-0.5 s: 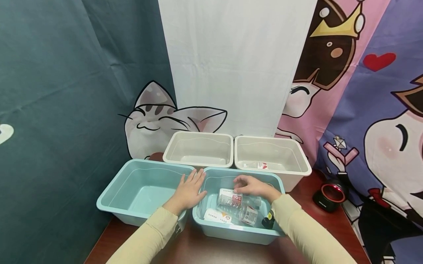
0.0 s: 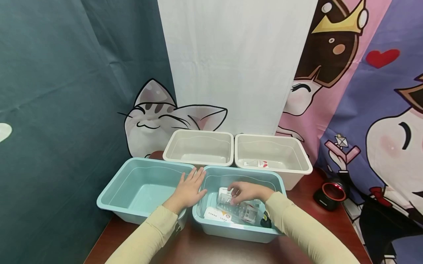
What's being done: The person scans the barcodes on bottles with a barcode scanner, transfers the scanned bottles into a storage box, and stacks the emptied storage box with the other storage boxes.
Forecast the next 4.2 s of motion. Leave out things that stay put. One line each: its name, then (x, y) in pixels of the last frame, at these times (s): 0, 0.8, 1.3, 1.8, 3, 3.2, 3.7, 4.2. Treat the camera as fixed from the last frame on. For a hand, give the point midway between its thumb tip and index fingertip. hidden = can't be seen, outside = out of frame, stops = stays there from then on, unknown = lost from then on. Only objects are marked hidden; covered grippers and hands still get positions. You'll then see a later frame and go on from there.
clear plastic bottle with red and white label: (241, 210) (242, 211) (243, 210) (241, 205) (243, 195) (243, 193) (244, 185) (248, 177)
right hand: (229, 198) (228, 206) (228, 205) (229, 199) (227, 184) (229, 178) (241, 161) (246, 159)

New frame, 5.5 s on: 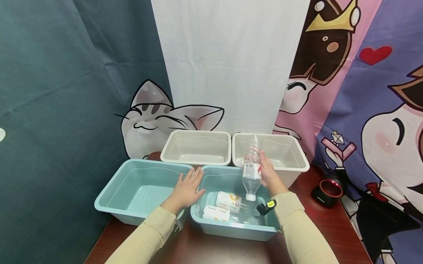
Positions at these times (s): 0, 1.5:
clear plastic bottle with red and white label: (252, 167) (263, 159)
right hand: (256, 149) (267, 146)

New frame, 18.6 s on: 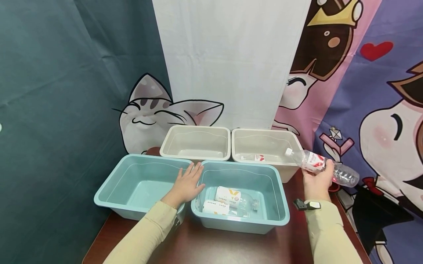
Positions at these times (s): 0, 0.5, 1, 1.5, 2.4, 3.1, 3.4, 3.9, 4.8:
clear plastic bottle with red and white label: hidden hidden hidden (279, 150) (274, 147) (258, 156) stops

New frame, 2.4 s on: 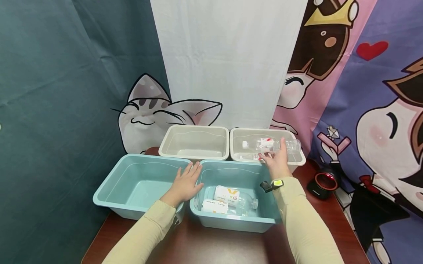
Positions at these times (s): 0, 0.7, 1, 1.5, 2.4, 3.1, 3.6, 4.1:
clear plastic bottle with red and white label: (272, 146) (256, 155) stops
right hand: (282, 143) (284, 143) (280, 142) (262, 143) (231, 180) (228, 190) (226, 195) (228, 198)

